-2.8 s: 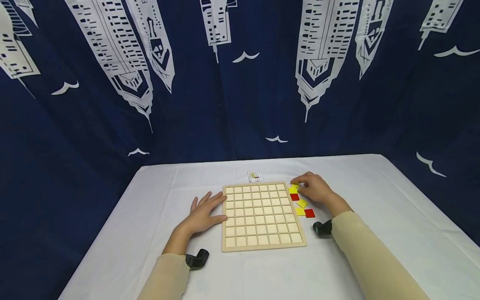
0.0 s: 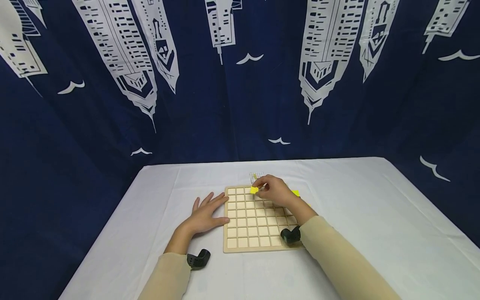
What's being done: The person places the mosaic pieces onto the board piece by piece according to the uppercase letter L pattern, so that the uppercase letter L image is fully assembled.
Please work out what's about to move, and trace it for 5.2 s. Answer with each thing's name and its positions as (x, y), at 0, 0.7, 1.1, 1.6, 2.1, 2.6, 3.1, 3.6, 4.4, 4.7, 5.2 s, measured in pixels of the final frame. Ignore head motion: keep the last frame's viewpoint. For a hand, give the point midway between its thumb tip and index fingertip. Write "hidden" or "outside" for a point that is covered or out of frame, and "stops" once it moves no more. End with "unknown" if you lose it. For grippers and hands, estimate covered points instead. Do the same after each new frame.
right hand: (260, 191) (255, 196) (255, 196) (254, 196) (260, 191) (271, 188) (288, 185) (298, 189) (304, 193) stops

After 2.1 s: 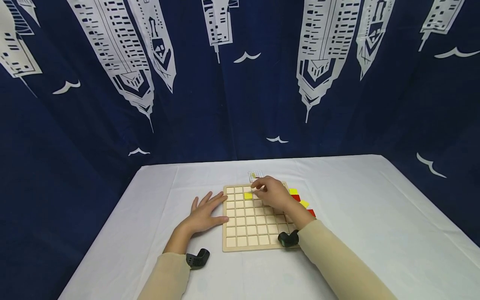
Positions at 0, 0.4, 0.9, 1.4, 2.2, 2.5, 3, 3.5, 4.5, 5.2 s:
yellow square tile: (294, 192) (294, 192) (294, 192) (294, 192) (297, 191) (299, 192) (299, 190) (290, 188) (264, 190) (249, 200)
right hand: (259, 190) (270, 187) (287, 183) (297, 188) (302, 191) (303, 192) (305, 191) (296, 188) (269, 191) (256, 200)

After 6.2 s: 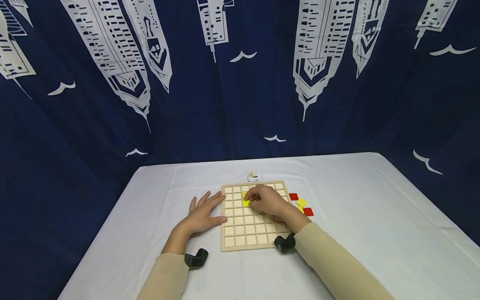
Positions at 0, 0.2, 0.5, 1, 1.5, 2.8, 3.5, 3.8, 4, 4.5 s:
right hand: (253, 202) (254, 199) (258, 196) (275, 189) (296, 184) (306, 201) stops

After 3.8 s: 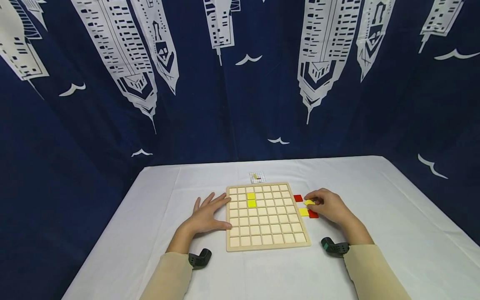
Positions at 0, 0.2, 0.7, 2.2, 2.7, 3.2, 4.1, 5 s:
yellow square tile: (310, 203) (307, 205) (310, 204) (286, 197) (274, 202) (262, 205) (255, 211) (252, 212)
right hand: (311, 203) (312, 202) (312, 204) (291, 198) (278, 202) (266, 206) (258, 212) (257, 210)

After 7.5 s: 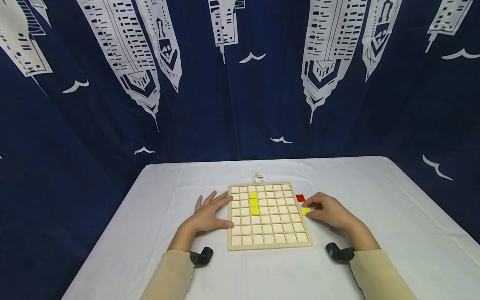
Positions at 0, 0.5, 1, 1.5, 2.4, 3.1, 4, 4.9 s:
yellow square tile: (306, 210) (306, 208) (301, 205) (287, 209) (265, 217) (255, 219) stops
right hand: (310, 211) (309, 209) (305, 206) (292, 210) (270, 219) (260, 221) (261, 219) (284, 195)

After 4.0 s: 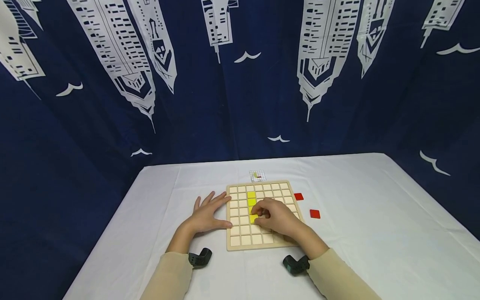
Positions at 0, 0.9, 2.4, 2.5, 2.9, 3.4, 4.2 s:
red square tile: (299, 197) hidden (300, 199) (300, 199) (298, 200) (285, 203) (267, 215)
right hand: (259, 218) (282, 194) (304, 198) (304, 198) (302, 199) (289, 204) (271, 216)

